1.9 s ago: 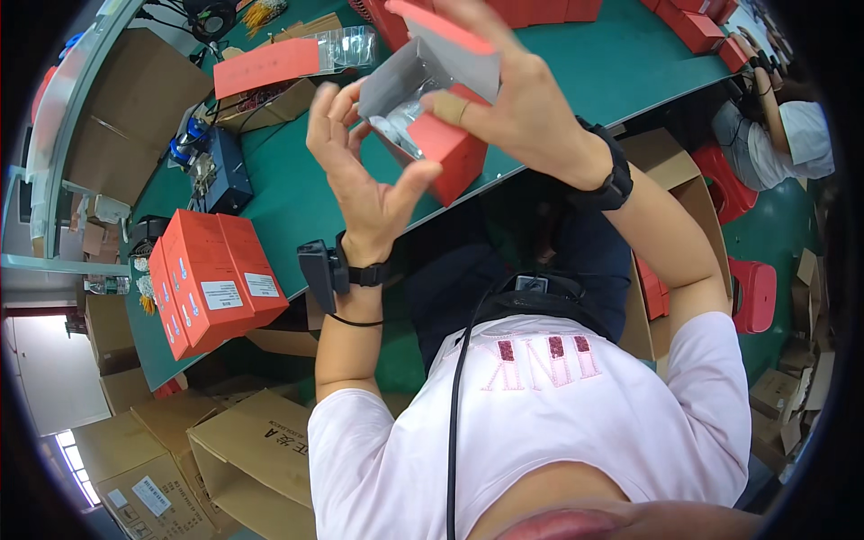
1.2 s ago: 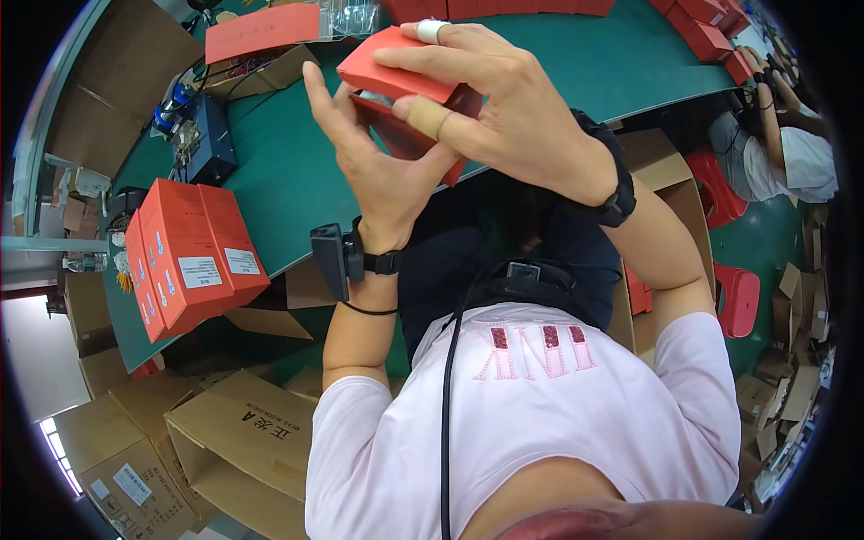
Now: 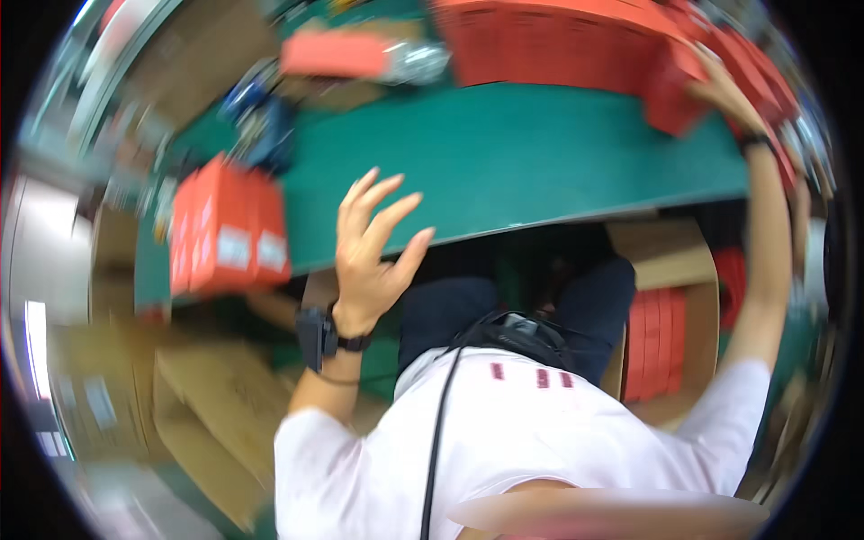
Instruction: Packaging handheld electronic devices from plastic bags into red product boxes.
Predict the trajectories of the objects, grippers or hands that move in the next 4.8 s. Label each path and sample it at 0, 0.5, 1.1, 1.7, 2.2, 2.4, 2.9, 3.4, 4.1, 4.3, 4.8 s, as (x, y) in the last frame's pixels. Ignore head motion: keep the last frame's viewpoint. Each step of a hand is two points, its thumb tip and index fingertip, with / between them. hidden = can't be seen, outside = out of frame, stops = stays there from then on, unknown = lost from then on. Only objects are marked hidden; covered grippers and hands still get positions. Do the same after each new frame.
red product box: (676, 89) (594, 136) (594, 136) hidden hidden hidden hidden hidden hidden hidden hidden
red product box: (223, 227) (230, 220) (289, 228) (471, 176) (472, 200) (475, 208) (482, 221) (492, 211) (498, 214) (505, 206) (469, 185)
clear plastic tray: hidden hidden hidden hidden hidden hidden hidden (470, 208) (492, 224) (484, 203) (511, 161)
left hand: (416, 230)/(408, 197) (257, 258)/(188, 268) (334, 242)/(217, 221) (484, 213)/(496, 126) (488, 231)/(513, 171) (487, 240)/(520, 187) (483, 255)/(518, 199) (456, 246)/(482, 159) (461, 257)/(495, 174) (459, 244)/(484, 159) (486, 193)/(479, 122)

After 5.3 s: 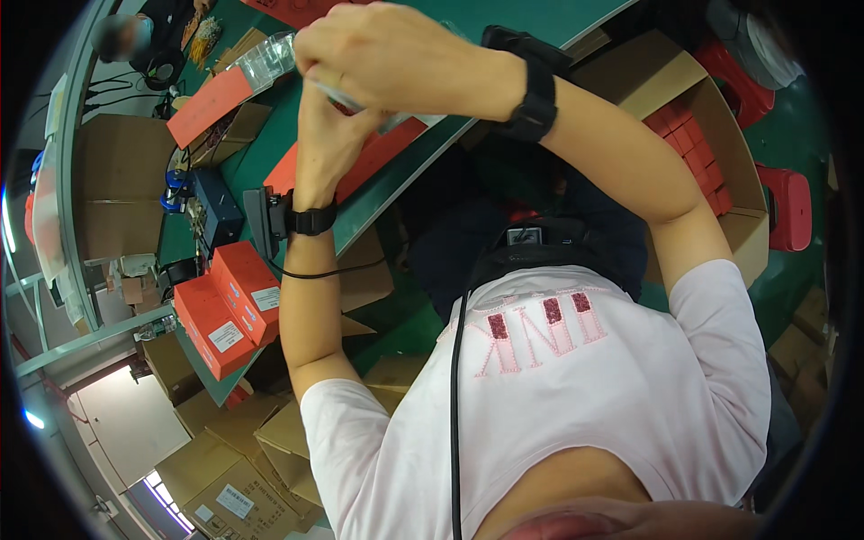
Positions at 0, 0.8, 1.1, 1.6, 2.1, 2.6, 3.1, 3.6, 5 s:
clear plastic tray: (416, 77) (433, 70) (433, 70) (433, 70) (433, 70) (433, 70) (433, 70) (433, 70) hidden
white plastic bag: (340, 97) (308, 110) (323, 86) (317, 105) (307, 96) (313, 102) (308, 108) (311, 111) (395, 144)
gray handheld fan: (385, 89) (339, 112) (371, 101) (394, 120) (389, 124) (388, 130) (409, 141) (406, 154) (450, 184)
left hand: (398, 106)/(369, 73) (223, 102)/(272, 54) (230, 86)/(259, 57) (218, 117)/(264, 63) (257, 87)/(281, 54) (235, 103)/(257, 69) (223, 117)/(236, 83) (234, 119)/(247, 88) (343, 133)/(384, 108)
right hand: (322, 71)/(314, 56) (382, 128)/(363, 93) (394, 136)/(373, 111) (430, 130)/(401, 106) (425, 150)/(395, 120) (434, 161)/(397, 120) (460, 192)/(399, 130) (459, 201)/(405, 126) (494, 227)/(448, 183)

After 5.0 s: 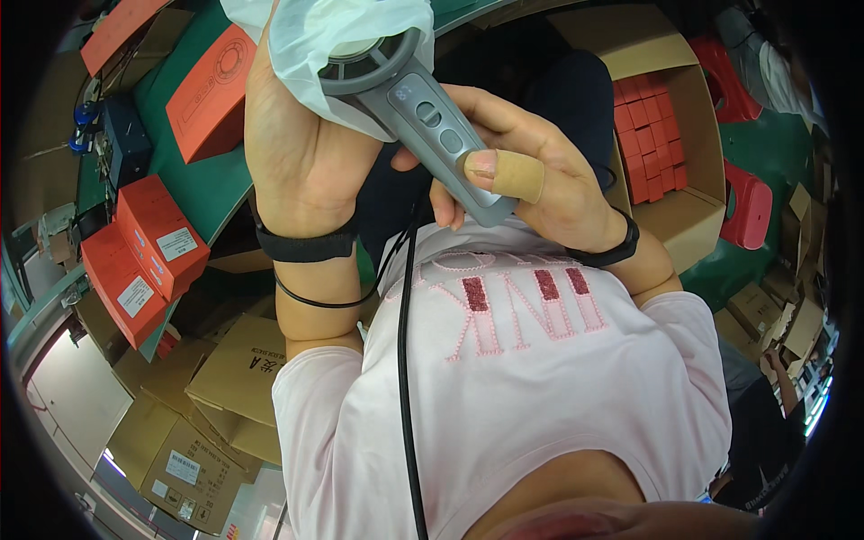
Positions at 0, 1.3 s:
white plastic bag: (337, 40) (393, 35)
gray handheld fan: (409, 97) (508, 111)
left hand: (268, 24)/outside (349, 19)/outside
right hand: (469, 164)/(403, 97) (605, 151)/(523, 90)

